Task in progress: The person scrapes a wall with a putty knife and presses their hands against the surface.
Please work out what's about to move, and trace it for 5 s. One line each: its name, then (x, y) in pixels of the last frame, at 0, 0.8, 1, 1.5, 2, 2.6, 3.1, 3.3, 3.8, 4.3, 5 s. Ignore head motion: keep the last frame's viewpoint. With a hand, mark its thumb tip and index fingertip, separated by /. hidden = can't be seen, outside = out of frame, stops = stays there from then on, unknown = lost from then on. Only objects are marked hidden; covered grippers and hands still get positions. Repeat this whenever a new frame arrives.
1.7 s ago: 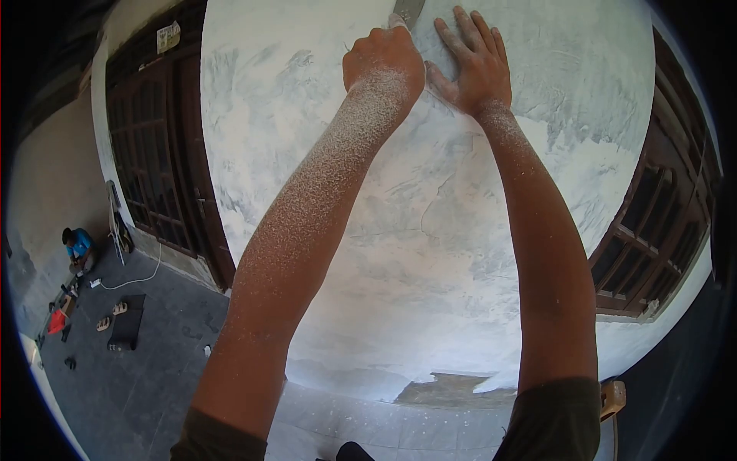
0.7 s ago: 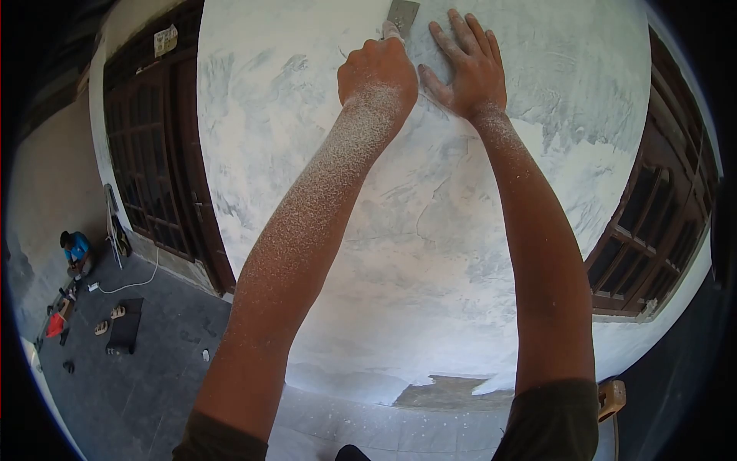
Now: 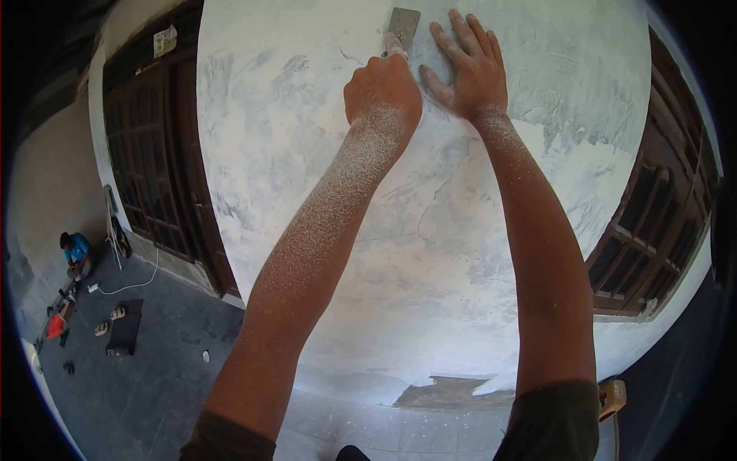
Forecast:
metal putty knife with dark handle: (397, 41) (398, 20) (397, 34) (397, 19) (394, 33) (392, 30) (396, 23) (395, 18) (398, 28) (402, 9) (402, 4)
left hand: (400, 74)/(386, 68) (405, 50)/(389, 22) (401, 65)/(383, 36) (401, 48)/(386, 20) (397, 55)/(382, 30) (393, 59)/(381, 29) (396, 55)/(386, 27) (399, 59)/(386, 35) (399, 55)/(387, 29) (407, 48)/(392, 26) (407, 43)/(391, 16)

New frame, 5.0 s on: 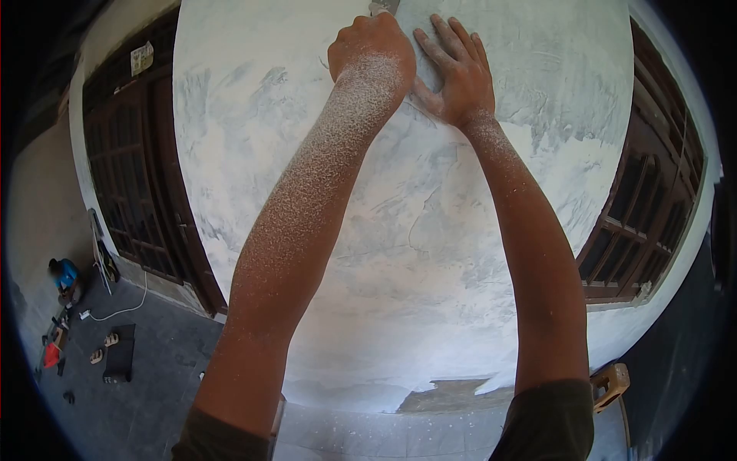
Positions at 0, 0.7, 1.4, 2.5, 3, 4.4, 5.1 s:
metal putty knife with dark handle: (382, 8) (383, 12) (381, 21) (380, 36) (375, 32) (380, 57) (376, 85)
left hand: (389, 49)/(371, 22) (388, 50)/(372, 24) (386, 54)/(371, 26) (383, 73)/(366, 46) (378, 61)/(360, 30) (381, 93)/(365, 61) (378, 121)/(362, 87)

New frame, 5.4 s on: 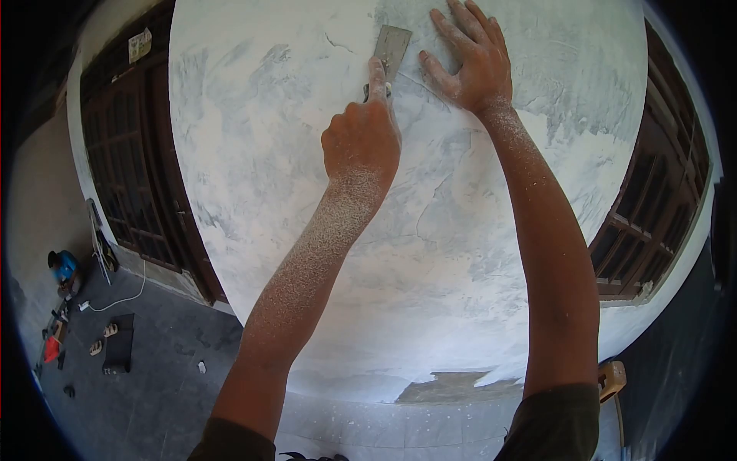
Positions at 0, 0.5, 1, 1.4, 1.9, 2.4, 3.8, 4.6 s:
metal putty knife with dark handle: (382, 68) (381, 60) (389, 28) (395, 13) (394, 3) (398, 21) (396, 64) (396, 21)
left hand: (383, 107)/(366, 73) (381, 96)/(367, 63) (390, 60)/(373, 25) (398, 45)/(381, 11) (398, 45)/(384, 19) (400, 62)/(384, 26) (399, 103)/(382, 70) (399, 58)/(382, 20)

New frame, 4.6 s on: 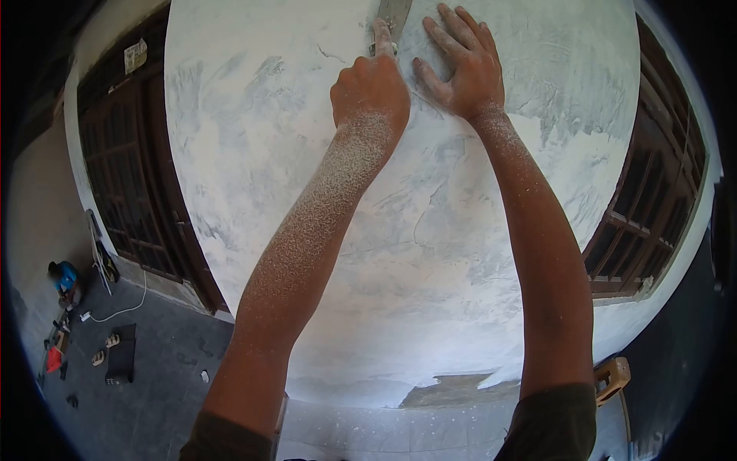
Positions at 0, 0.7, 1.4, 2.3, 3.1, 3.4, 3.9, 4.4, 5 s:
metal putty knife with dark handle: (387, 30) (381, 18) (380, 32) (377, 22) outside outside outside outside outside
left hand: (391, 67)/(373, 30) (384, 50)/(368, 12) (388, 65)/(366, 26) (383, 69)/(365, 26) (334, 9)/outside (321, 0)/outside outside outside outside

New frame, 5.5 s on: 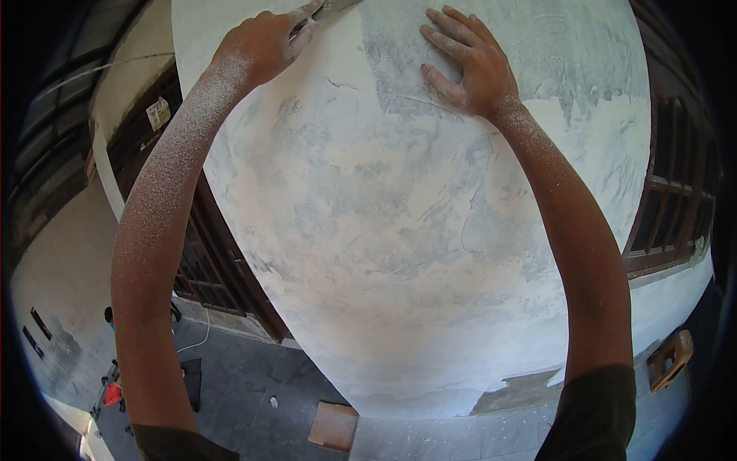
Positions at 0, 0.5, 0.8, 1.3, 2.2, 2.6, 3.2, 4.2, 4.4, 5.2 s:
metal putty knife with dark handle: (320, 12) (323, 8) (323, 14) (335, 10) (389, 88) (400, 67) (409, 92) (395, 165) (393, 177) (384, 165)
left hand: (303, 30)/(303, 12) (318, 16)/outside (311, 30)/(311, 6) (321, 30)/(319, 2) (402, 119)/(378, 89) (417, 108)/(379, 68) (408, 131)/(388, 112) unknown
right hand: (427, 68)/(428, 27) (428, 68)/(429, 28) (428, 68)/(429, 27) (427, 67)/(429, 26) (429, 65)/(430, 26) (422, 86)/(427, 74) (412, 90)/(405, 108) (389, 175)/(392, 203) (385, 183)/(391, 210) (381, 178)/(376, 211)

